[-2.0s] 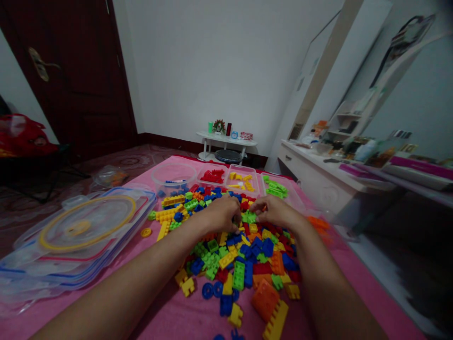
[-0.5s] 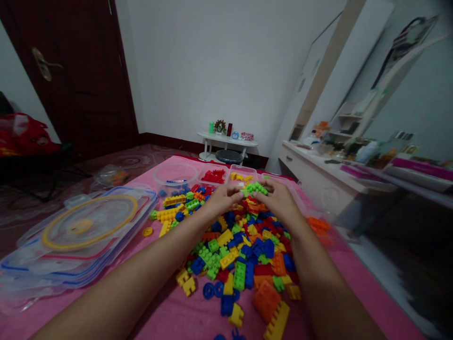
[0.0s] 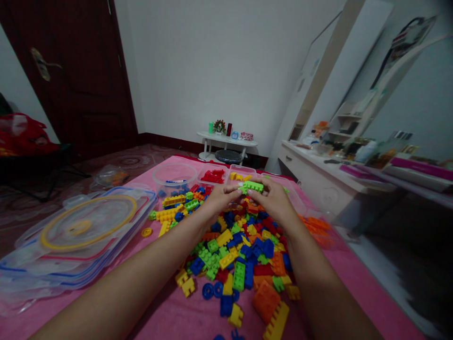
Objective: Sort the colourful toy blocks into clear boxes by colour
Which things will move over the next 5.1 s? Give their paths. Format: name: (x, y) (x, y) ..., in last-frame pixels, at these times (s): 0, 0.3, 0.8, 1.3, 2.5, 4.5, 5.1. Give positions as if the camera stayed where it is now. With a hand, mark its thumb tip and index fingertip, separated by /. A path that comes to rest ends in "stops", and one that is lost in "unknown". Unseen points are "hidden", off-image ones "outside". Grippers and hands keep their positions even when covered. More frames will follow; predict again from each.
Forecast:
bunch of green blocks: (251, 187) (252, 191) (266, 198) (294, 186) hidden hidden hidden
left hand: (249, 191)/(248, 193) (249, 192)/(247, 200) (249, 193)/(249, 204) (248, 197)/(249, 198) (237, 201)/(243, 198) (242, 194)/(246, 193) (241, 193)/(244, 192)
right hand: (247, 191)/(248, 182) (246, 194)/(244, 183) (258, 204)/(256, 201) (283, 187)/(281, 182) (258, 198)/(256, 190) (293, 198)/(302, 190) (259, 195)/(249, 185)

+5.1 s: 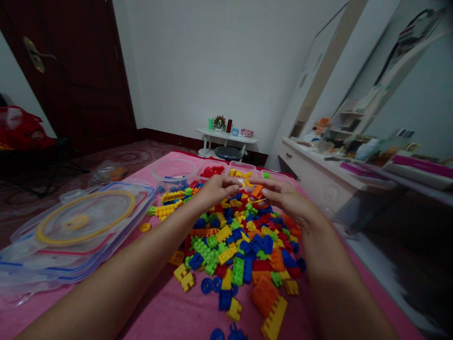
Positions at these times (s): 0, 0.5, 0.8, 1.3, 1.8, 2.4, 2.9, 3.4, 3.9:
pile of mixed toy blocks: (229, 239) (229, 239) (229, 239) (223, 237) (222, 231) (226, 223) (228, 233) (219, 233) (210, 231)
large orange block: (265, 295) (265, 295) (265, 295) (265, 295) hidden hidden hidden (242, 245) (243, 250)
long yellow block: (275, 316) (275, 316) (275, 316) (275, 316) (262, 297) (247, 276) (247, 279) (247, 279) hidden
left hand: (241, 189)/(244, 188) (239, 190)/(244, 190) (238, 186)/(241, 184) (208, 149)/(211, 149) (189, 148)/(191, 146) (198, 162)/(201, 159) (235, 203)/(236, 191) (231, 196)/(230, 199) (226, 184)/(227, 196)
right hand: (260, 191)/(249, 181) (299, 204)/(301, 199) (246, 211)/(241, 205) (214, 232)/(209, 226) outside/(203, 322) (207, 229)/(208, 228) (280, 263)/(280, 237) (249, 230)/(253, 213) (223, 336)/(196, 320)

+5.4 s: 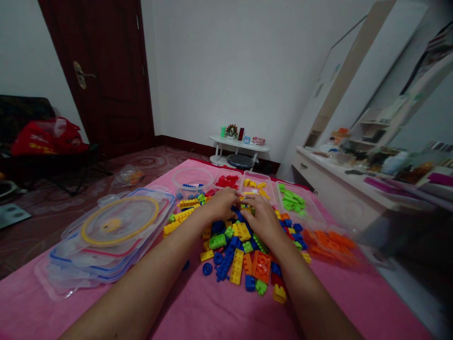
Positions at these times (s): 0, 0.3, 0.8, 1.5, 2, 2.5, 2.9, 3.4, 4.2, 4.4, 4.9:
bunch of blue blocks: hidden (230, 193) (225, 189) (226, 194) (228, 198) (235, 200) (206, 172) hidden hidden hidden hidden
bunch of blue blocks: hidden hidden hidden hidden hidden hidden hidden hidden (235, 213) (236, 215) (240, 221)
left hand: (237, 215)/(240, 207) (231, 195)/(230, 188) (232, 179)/(233, 186) (233, 185)/(235, 190) (238, 184)/(239, 191) (242, 187)/(247, 193) (215, 164)/(213, 164) (226, 186)/(227, 186) (234, 202)/(237, 202) (235, 216)/(240, 215) (240, 213)/(238, 213)
right hand: (244, 210)/(239, 202) (221, 231)/(212, 225) (236, 217)/(232, 213) (222, 230)/(217, 227) (233, 221)/(227, 213) (253, 196)/(246, 187) (279, 184)/(272, 180) (265, 196)/(258, 192) (245, 217)/(238, 218) (257, 211)/(251, 210) (250, 223)/(245, 222)

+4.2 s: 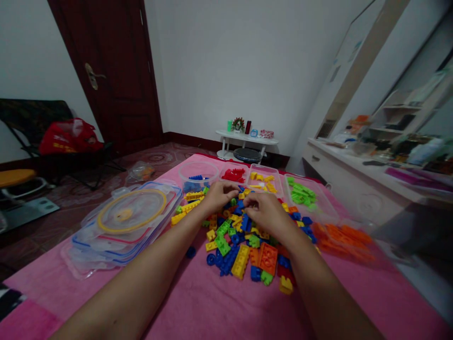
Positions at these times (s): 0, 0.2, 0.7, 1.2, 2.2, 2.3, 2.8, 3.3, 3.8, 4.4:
bunch of blue blocks: (240, 205) (242, 207) (246, 213) (241, 200) hidden hidden hidden hidden hidden hidden
bunch of blue blocks: hidden hidden hidden hidden hidden hidden hidden hidden (239, 203) (251, 206)
left hand: (240, 194)/(243, 194) (241, 209)/(246, 208) (245, 205)/(244, 205) (245, 184)/(252, 198) (230, 209)/(229, 203) (228, 208)/(230, 205) (247, 197)/(250, 202) (234, 248)/(233, 239) (245, 200)/(248, 203) (247, 185)/(260, 202)
right hand: (251, 209)/(244, 210) (263, 203)/(257, 203) (255, 216)/(251, 215) (246, 197)/(242, 188) (282, 192)/(279, 191) (287, 202)/(285, 199) (282, 235)/(281, 230) (283, 210)/(285, 211) (283, 221)/(283, 218) (247, 199)/(246, 186)

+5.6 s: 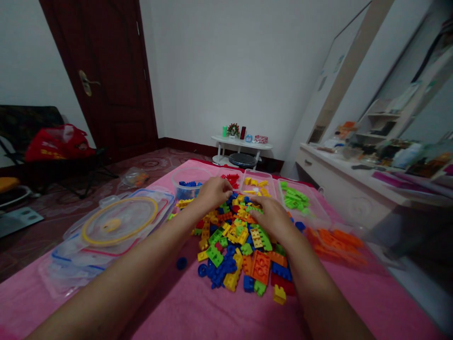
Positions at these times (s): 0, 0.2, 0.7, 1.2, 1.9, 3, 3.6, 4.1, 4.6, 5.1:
bunch of green blocks: hidden (251, 210) (246, 195) (252, 201) hidden hidden hidden hidden hidden hidden
bunch of green blocks: hidden hidden hidden hidden hidden (257, 221) (246, 202) (267, 205) (288, 195) hidden
left hand: (229, 193)/(231, 192) (229, 206)/(231, 202) (244, 194)/(244, 192) (250, 196)/(250, 201) (252, 210)/(253, 206) (207, 209)/(216, 205) (243, 203)/(239, 197) (243, 205)/(242, 204) (222, 213)/(223, 211) (224, 215)/(229, 211)
right hand: (252, 210)/(250, 198) (252, 212)/(249, 204) (248, 195)/(246, 187) (246, 200)/(243, 192) (321, 183)/(317, 183) (263, 231)/(264, 222) (239, 209)/(238, 200) (262, 211)/(265, 201) (275, 197)/(281, 187) (262, 226)/(261, 226)

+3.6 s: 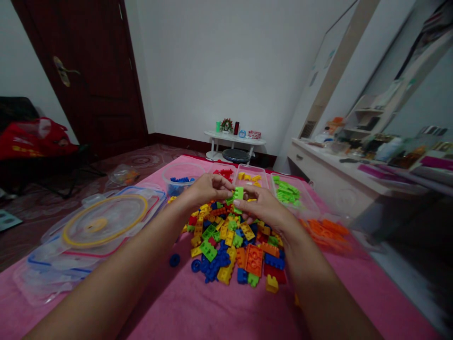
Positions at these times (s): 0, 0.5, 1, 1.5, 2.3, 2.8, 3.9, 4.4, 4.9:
bunch of green blocks: (239, 195) (260, 198) (280, 188) hidden hidden hidden hidden hidden hidden
bunch of green blocks: hidden hidden hidden hidden (231, 225) (240, 200) hidden hidden hidden
bunch of orange blocks: hidden hidden hidden hidden hidden hidden (253, 211) (251, 201) hidden
left hand: (235, 197)/(232, 191) (236, 199)/(235, 198) (215, 208)/(216, 206) (218, 210)/(222, 206) (233, 199)/(228, 204) (238, 192)/(234, 199) (241, 215)/(244, 211) (232, 211)/(235, 211) (253, 270)/(264, 246)
right hand: (232, 203)/(231, 195) (255, 204)/(258, 195) (268, 191)/(273, 180) (255, 219)/(254, 219) (234, 226)/(234, 222) (240, 203)/(236, 195) (270, 196)/(270, 186) (252, 206)/(256, 205) (254, 191)/(259, 189)

